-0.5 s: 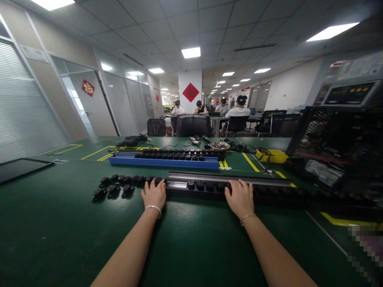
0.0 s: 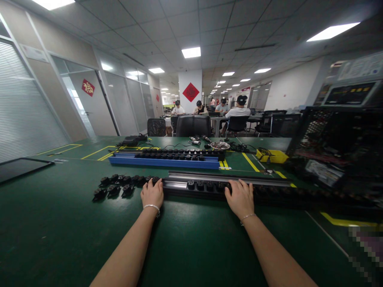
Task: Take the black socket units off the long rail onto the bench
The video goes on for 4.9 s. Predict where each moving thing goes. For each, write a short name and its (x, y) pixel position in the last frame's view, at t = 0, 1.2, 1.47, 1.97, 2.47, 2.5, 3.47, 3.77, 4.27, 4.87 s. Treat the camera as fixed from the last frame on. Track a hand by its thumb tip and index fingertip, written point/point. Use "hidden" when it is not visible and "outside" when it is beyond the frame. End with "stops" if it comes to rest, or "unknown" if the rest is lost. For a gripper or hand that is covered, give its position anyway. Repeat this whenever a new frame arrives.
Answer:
black socket unit: (156, 182) (146, 182) (141, 183) (131, 184) (124, 188) (124, 189) (121, 190) stops
left hand: (161, 184)/(160, 180) (147, 181)/(150, 178) (141, 182)/(146, 180) (132, 181)/(138, 179) (129, 185)/(132, 184) (129, 185)/(132, 184) (186, 185)/(182, 176) (193, 186)/(189, 180) stops

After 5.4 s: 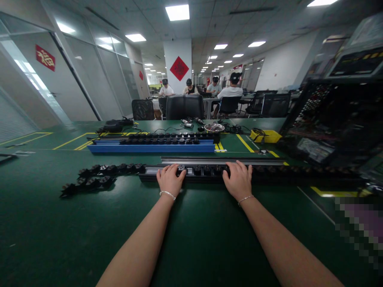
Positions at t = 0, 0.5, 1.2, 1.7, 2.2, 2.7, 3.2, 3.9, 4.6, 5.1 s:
black socket unit: (181, 171) (177, 171) (172, 170) (170, 170) (167, 170) (165, 170) (164, 170) (157, 170) (152, 171) (147, 170)
left hand: (183, 171)/(180, 166) (179, 171)/(176, 166) (174, 171)/(172, 166) (171, 171)/(169, 166) (169, 171)/(167, 166) (166, 170)/(164, 166) (166, 170)/(163, 167) (158, 170)/(153, 167) (154, 169)/(150, 166) (150, 169)/(147, 166)

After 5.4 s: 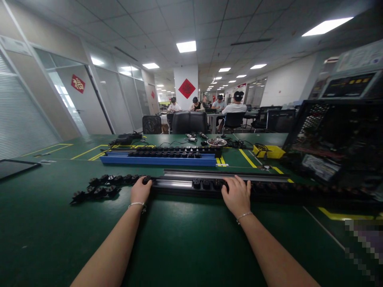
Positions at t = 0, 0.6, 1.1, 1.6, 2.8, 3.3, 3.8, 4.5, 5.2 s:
black socket unit: (147, 181) (142, 180) (141, 181) (135, 182) (118, 188) stops
black socket unit: (197, 184) (197, 184) (197, 184) (197, 184) (197, 184) (198, 183) (195, 183) (189, 183) (185, 183)
left hand: (150, 180)/(147, 178) (146, 180)/(143, 178) (145, 180)/(142, 178) (139, 180)/(135, 180) (146, 175)/(142, 168) (201, 185)/(197, 178) (196, 183)/(193, 177) (191, 183)/(188, 177) (187, 182)/(184, 176)

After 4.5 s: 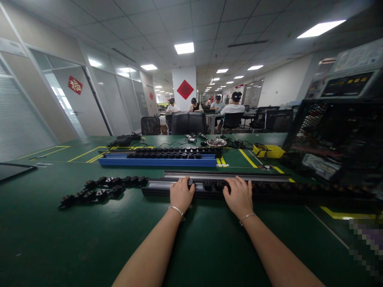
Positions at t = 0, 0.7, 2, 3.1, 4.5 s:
black socket unit: (190, 184) (186, 184) (181, 184) (178, 183) (169, 184)
left hand: (192, 184)/(189, 178) (188, 184)/(185, 178) (183, 183)/(181, 177) (179, 183)/(178, 177) (172, 183)/(166, 184)

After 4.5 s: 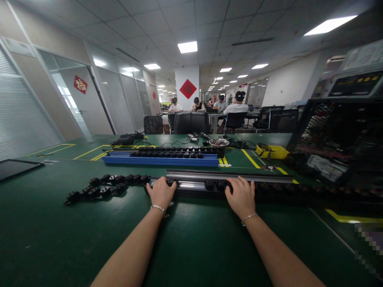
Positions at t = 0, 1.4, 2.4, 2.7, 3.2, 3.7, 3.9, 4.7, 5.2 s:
black socket unit: (171, 183) (158, 182) (151, 182) (150, 182) (143, 181) (132, 183) (122, 189) (109, 189) (114, 189)
left hand: (174, 182)/(168, 183) (160, 180)/(156, 181) (154, 180)/(149, 180) (154, 181)/(148, 180) (148, 180)/(143, 180) (137, 180)/(131, 181) (131, 185)/(124, 187) (119, 187)/(109, 190) (163, 179)/(161, 175)

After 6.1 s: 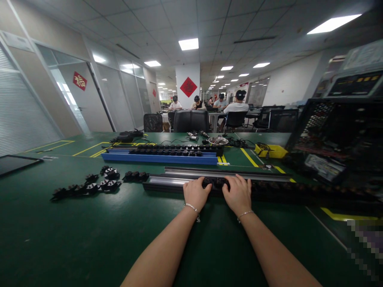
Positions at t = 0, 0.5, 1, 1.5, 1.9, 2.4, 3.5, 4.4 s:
black socket unit: (207, 183) (203, 183) (200, 183) (197, 182) (196, 182) (192, 181) (189, 181) (185, 181)
left hand: (210, 185)/(204, 179) (206, 184)/(200, 178) (202, 183)/(198, 178) (200, 182)/(195, 178) (199, 182)/(194, 178) (194, 182)/(190, 178) (191, 182)/(187, 179) (188, 181)/(182, 179)

